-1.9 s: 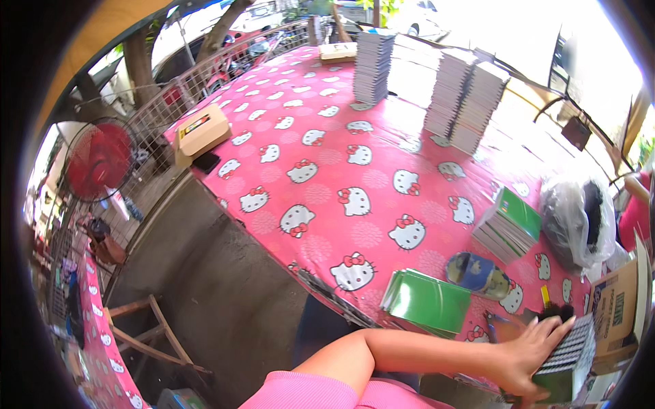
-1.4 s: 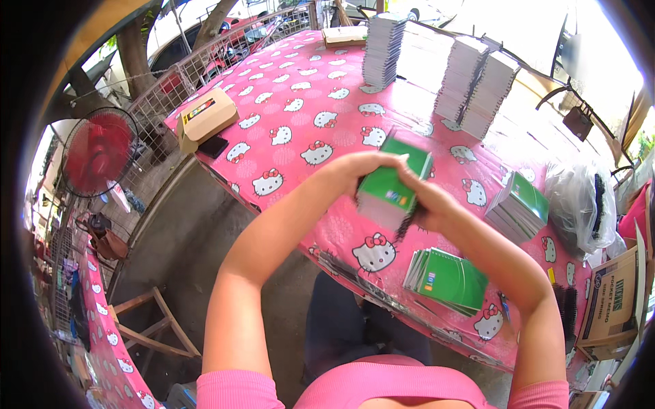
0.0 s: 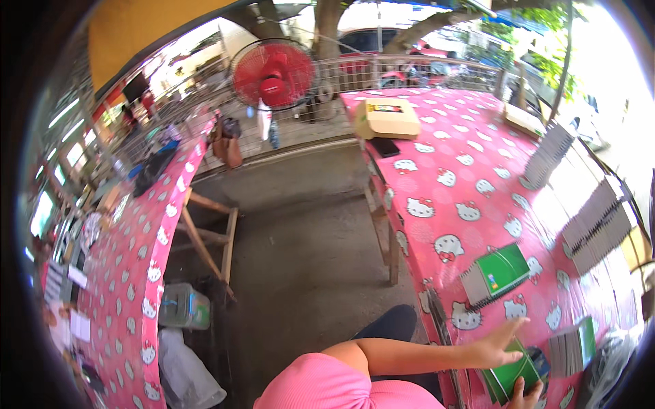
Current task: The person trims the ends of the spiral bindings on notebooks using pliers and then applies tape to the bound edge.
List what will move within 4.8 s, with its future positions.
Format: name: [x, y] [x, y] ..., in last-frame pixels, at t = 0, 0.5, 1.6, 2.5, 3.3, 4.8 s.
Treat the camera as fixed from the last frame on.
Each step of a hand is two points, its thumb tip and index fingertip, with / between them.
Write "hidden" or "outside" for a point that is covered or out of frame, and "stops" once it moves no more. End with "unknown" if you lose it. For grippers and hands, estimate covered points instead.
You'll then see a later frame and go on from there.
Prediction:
green pocket notebook: [515, 373] [516, 370] [519, 356] [528, 363] [529, 369] [525, 380]
blue camouflage slipper: [538, 361] [538, 361] [538, 361] [538, 361] [538, 361] [545, 405]
left hand: [517, 353]/[528, 315] [513, 363]/[542, 339] [533, 379]/[533, 376] [532, 382]/[533, 378] [520, 373]/[531, 367] [522, 380]/[540, 365]
right hand: [518, 381]/[532, 378] [532, 374]/[540, 370] [536, 379]/[541, 375] [531, 394]/[538, 388] [538, 379]/[543, 381] [540, 386]/[551, 375]

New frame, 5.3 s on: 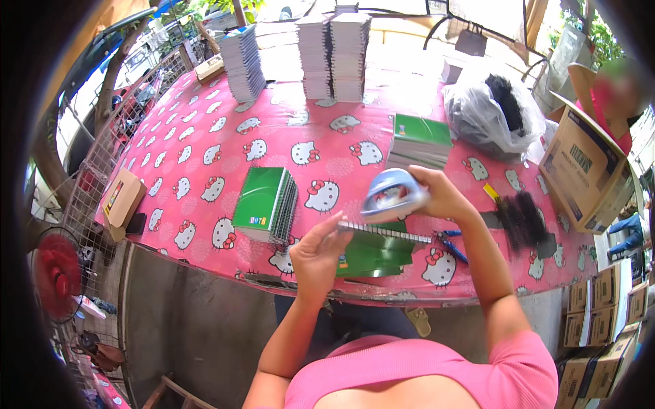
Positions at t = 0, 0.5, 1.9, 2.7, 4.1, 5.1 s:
green pocket notebook: [381, 241] [389, 233] [372, 229] [244, 211] [264, 210] [267, 196]
blue camouflage slipper: [394, 196] [409, 199] stops
blue-handled pliers: [448, 242] [448, 242] [405, 273] [451, 248] stops
left hand: [348, 237]/[338, 215] [353, 234]/[349, 214] [378, 258]/[377, 251] [265, 161]/[246, 165] [287, 158]/[275, 160] [208, 182]/[231, 168]
right hand: [404, 210]/[399, 189] [444, 205]/[444, 182] [401, 286]/[405, 263] outside [426, 397]/[416, 389] [283, 175]/[296, 155]

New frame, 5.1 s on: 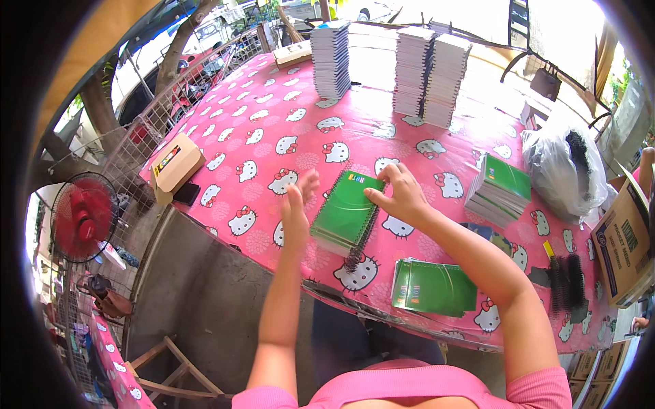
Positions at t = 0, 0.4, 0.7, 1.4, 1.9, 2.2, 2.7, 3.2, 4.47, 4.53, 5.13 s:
green pocket notebook: [437, 287] [437, 287] [437, 287] [437, 287] [453, 275] [443, 274] [445, 271] [450, 273] [450, 278] [452, 278] [458, 280]
blue camouflage slipper: [489, 238] [489, 238] [489, 238] [489, 238] [489, 238] [489, 238] [489, 238] [489, 238] [489, 238] [476, 240] [484, 250]
black spiral coil: hidden hidden hidden hidden hidden [549, 270] [521, 275] [502, 287] [500, 291] [503, 289] [488, 287]
left hand: [290, 180]/[314, 169] [295, 212]/[309, 213] [311, 218]/[324, 204] outside/[564, 397] [454, 290]/[464, 256] [459, 283]/[466, 273] [464, 281]/[466, 268] [467, 284]/[471, 271] [457, 283]/[461, 266] [458, 283]/[461, 266] [459, 280]/[460, 259]
right hand: [368, 191]/[384, 172] [352, 193]/[365, 172] [472, 210]/[473, 190] [495, 268]/[494, 258] [471, 283]/[482, 273] [541, 271]/[551, 267] [522, 280]/[524, 263] [489, 289]/[494, 277] [494, 251]/[504, 236] [485, 258]/[495, 243] [490, 259]/[489, 240]

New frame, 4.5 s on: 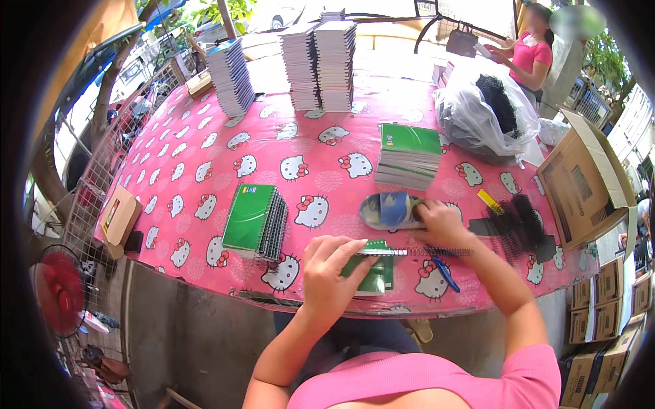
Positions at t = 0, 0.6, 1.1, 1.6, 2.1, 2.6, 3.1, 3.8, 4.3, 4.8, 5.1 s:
green pocket notebook: [360, 256] [369, 256] [366, 255] [341, 247] [350, 251] [352, 255] [263, 206] [241, 216] stops
green pocket notebook: hidden hidden hidden [374, 269] [374, 269] [374, 269] [374, 269] [364, 251] [350, 260] [352, 257] [355, 255]
blue-handled pliers: [442, 267] [442, 267] [442, 267] [434, 263] [396, 295] [383, 298] [438, 256] [446, 262] stops
black spiral coil: [422, 253] [404, 255] [379, 249] [365, 250] [367, 258] [368, 261] [240, 197] hidden hidden hidden hidden
left hand: [369, 259]/[362, 242] [371, 256]/[361, 235] [333, 262]/[323, 240] [357, 289]/[359, 284] [366, 280]/[355, 272] [368, 283]/[353, 280] [230, 216]/[225, 231] [208, 224]/[205, 220] [333, 267]/[308, 230] [352, 266]/[355, 240] [370, 263]/[373, 253]
right hand: [412, 226]/[418, 208] [410, 226]/[404, 207] [390, 228]/[386, 207] [436, 277]/[447, 248] [402, 308]/[402, 281] [391, 311]/[390, 284] [438, 262]/[446, 243] [386, 251]/[396, 237] [373, 262]/[389, 246] [367, 270]/[371, 249] [485, 230]/[492, 225]

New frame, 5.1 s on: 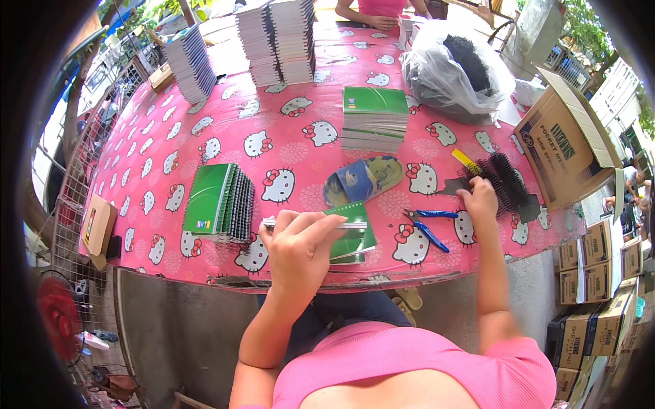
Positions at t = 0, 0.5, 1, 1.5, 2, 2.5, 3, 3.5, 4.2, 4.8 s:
green pocket notebook: [315, 225] [317, 225] [318, 226] [321, 232] [337, 227] [337, 228] [335, 228] [343, 224] [331, 230] [320, 219]
blue camouflage slipper: [364, 180] [364, 180] [364, 180] [360, 179] [421, 179] [370, 182] [397, 171] [366, 173] [377, 181] [377, 181]
black spiral coil: [475, 182] [391, 214] [386, 219] [382, 225] [375, 221] [372, 216] [365, 216] [346, 217] [372, 218] [352, 202]
left hand: [340, 232]/[342, 222] [344, 228]/[336, 217] [344, 230]/[339, 217] [346, 232]/[338, 215] [358, 228]/[346, 208] [328, 227]/[316, 215] [319, 229]/[299, 209] [307, 236]/[303, 219] [301, 243]/[296, 229] [283, 246]/[266, 237]
right hand: [465, 190]/[471, 186] [386, 221]/[382, 207] [370, 223]/[372, 211] [383, 188]/[381, 168] [398, 188]/[393, 178] [386, 194]/[381, 173] [372, 199]/[365, 172] [395, 172]/[395, 155] [300, 250]/[299, 230] [291, 248]/[288, 241]

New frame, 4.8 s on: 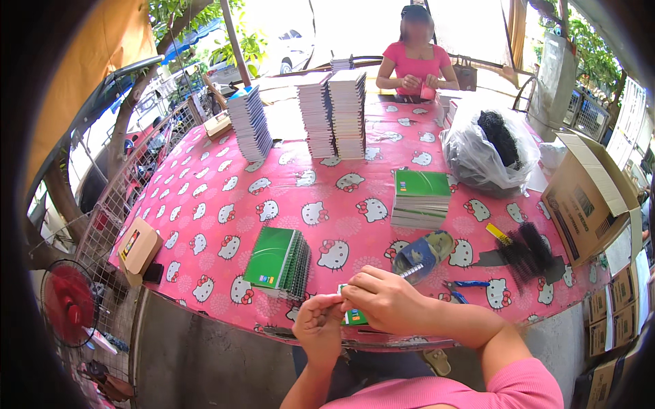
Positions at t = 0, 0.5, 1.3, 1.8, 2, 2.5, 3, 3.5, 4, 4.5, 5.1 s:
green pocket notebook: [379, 285] [264, 247] [271, 255] stops
green pocket notebook: [360, 312] [360, 312] [360, 312] [387, 286] [372, 296] [380, 287] [376, 291] stops
black spiral coil: [405, 273] [286, 256] hidden hidden hidden hidden hidden hidden hidden hidden hidden
black spiral coil: hidden hidden hidden hidden hidden hidden [512, 242] [417, 293] [410, 298] [408, 296] [402, 297]
left hand: [342, 305]/[329, 297] [221, 285]/[229, 267] [223, 303]/[224, 288] [360, 308]/[333, 279] [353, 311]/[343, 285] [378, 297]/[375, 292] [379, 295]/[377, 293] [382, 302]/[376, 292] [384, 302]/[378, 294] [383, 301]/[378, 290] [380, 302]/[379, 288]
right hand: [352, 307]/[351, 301] [282, 229]/[285, 217] [394, 272]/[403, 254] [385, 304]/[398, 288] [375, 310]/[391, 295] [474, 262]/[485, 253] [505, 251]/[510, 247] [413, 295]/[411, 284] [401, 300]/[399, 291] [403, 301]/[401, 286] [393, 300]/[400, 286]

